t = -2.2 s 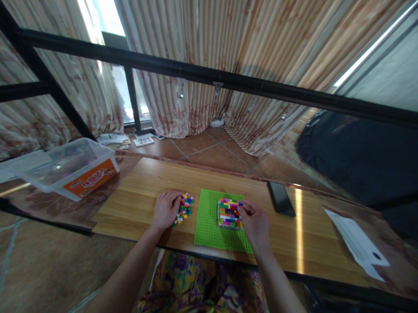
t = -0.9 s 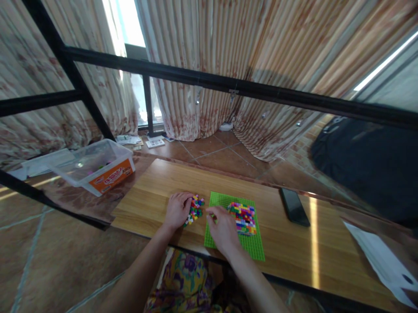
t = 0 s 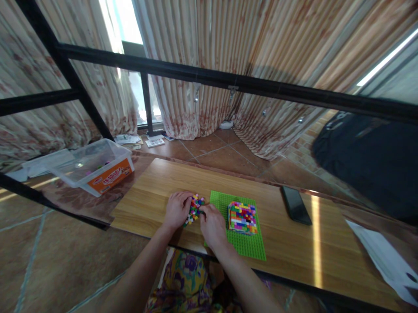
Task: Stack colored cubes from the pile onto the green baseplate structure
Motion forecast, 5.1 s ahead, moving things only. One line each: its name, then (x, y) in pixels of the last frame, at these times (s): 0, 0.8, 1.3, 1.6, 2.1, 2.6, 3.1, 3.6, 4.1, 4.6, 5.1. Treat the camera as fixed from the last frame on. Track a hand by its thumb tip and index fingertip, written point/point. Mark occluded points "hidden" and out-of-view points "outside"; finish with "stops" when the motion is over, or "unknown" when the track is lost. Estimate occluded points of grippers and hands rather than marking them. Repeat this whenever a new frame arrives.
small green cube: hidden hidden hidden hidden hidden (202, 210) (229, 215) (252, 221) (260, 218) (250, 212) (251, 212)
right hand: (204, 215)/(197, 212) (209, 216)/(200, 212) (206, 213)/(201, 215) (206, 212)/(201, 214) (202, 216)/(197, 215) (207, 215)/(199, 212) (232, 218)/(230, 212) (254, 223)/(252, 218) (259, 218)/(258, 218) (252, 212)/(249, 212) (254, 212)/(250, 211)

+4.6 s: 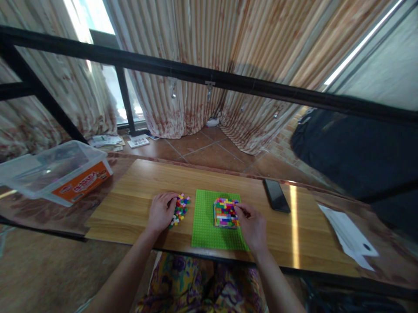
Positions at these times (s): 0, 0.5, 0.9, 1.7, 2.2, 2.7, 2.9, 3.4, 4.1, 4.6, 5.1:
small white cube: hidden hidden hidden hidden hidden hidden hidden (186, 209) (218, 216) (243, 209) (236, 211)
right hand: (236, 207)/(234, 207) (237, 207)/(234, 206) (236, 206)/(235, 204) (235, 206)/(237, 203) (230, 207)/(228, 205) (192, 214)/(185, 212) (190, 212)/(184, 210) (189, 212)/(183, 211) (219, 216)/(215, 210) (244, 211)/(243, 209) (237, 211)/(237, 207)

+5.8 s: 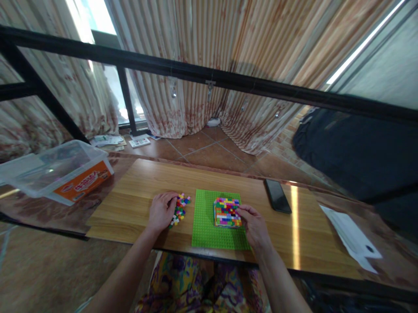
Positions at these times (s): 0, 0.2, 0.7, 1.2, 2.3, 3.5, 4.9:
small dark blue cube: hidden hidden hidden hidden (186, 208) (242, 211) (236, 203)
right hand: (236, 210)/(240, 209) (237, 210)/(239, 209) (238, 211)/(241, 212) (202, 211)/(197, 209) (186, 211)/(183, 209) (243, 212)/(243, 212) (238, 202)/(237, 205)

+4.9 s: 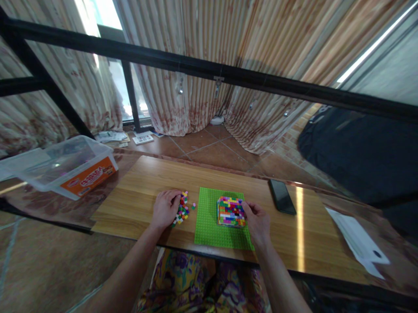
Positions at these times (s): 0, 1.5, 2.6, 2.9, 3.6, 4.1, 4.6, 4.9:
small pale blue cube: (194, 205) (190, 206) (243, 208) (239, 208) (242, 210) hidden hidden hidden
left hand: (180, 196)/(184, 196) (180, 196)/(184, 196) (180, 195)/(183, 195) (180, 196)/(183, 195) (180, 195)/(183, 195) (180, 195)/(182, 192) (192, 202)/(196, 201) (195, 202)/(198, 206)
right hand: (243, 202)/(241, 205) (193, 209)/(190, 210) (246, 212)/(242, 210) (242, 211)/(239, 208) (241, 210)/(242, 206) (255, 212)/(253, 210) (265, 215)/(263, 215) (266, 214)/(263, 214)

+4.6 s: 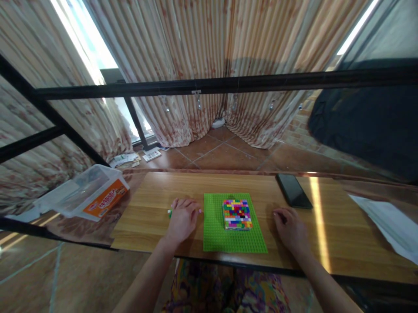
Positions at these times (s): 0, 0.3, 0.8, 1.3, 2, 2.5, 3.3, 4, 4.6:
small pink cube: (200, 211) (202, 209) (226, 218) hidden hidden hidden hidden hidden hidden
left hand: (196, 210)/(200, 209) (200, 209)/(203, 213) (225, 218)/(227, 221) (243, 210)/(246, 213) (242, 210)/(245, 202) (241, 210)/(245, 203) (240, 225)/(248, 209) (233, 236)/(238, 214) (233, 237)/(239, 216)

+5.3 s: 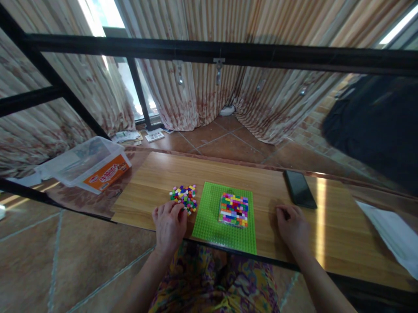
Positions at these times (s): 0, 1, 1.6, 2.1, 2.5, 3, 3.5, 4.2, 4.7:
small white cube: (182, 209) (237, 209) (239, 207) hidden hidden hidden (240, 208) stops
left hand: (185, 210)/(185, 207) (238, 208)/(240, 209) (240, 208)/(241, 207) (238, 212)/(244, 209) (238, 214)/(245, 210) (238, 215)/(245, 210) (216, 211)/(223, 200) (180, 220)/(179, 217) (186, 217)/(183, 213)

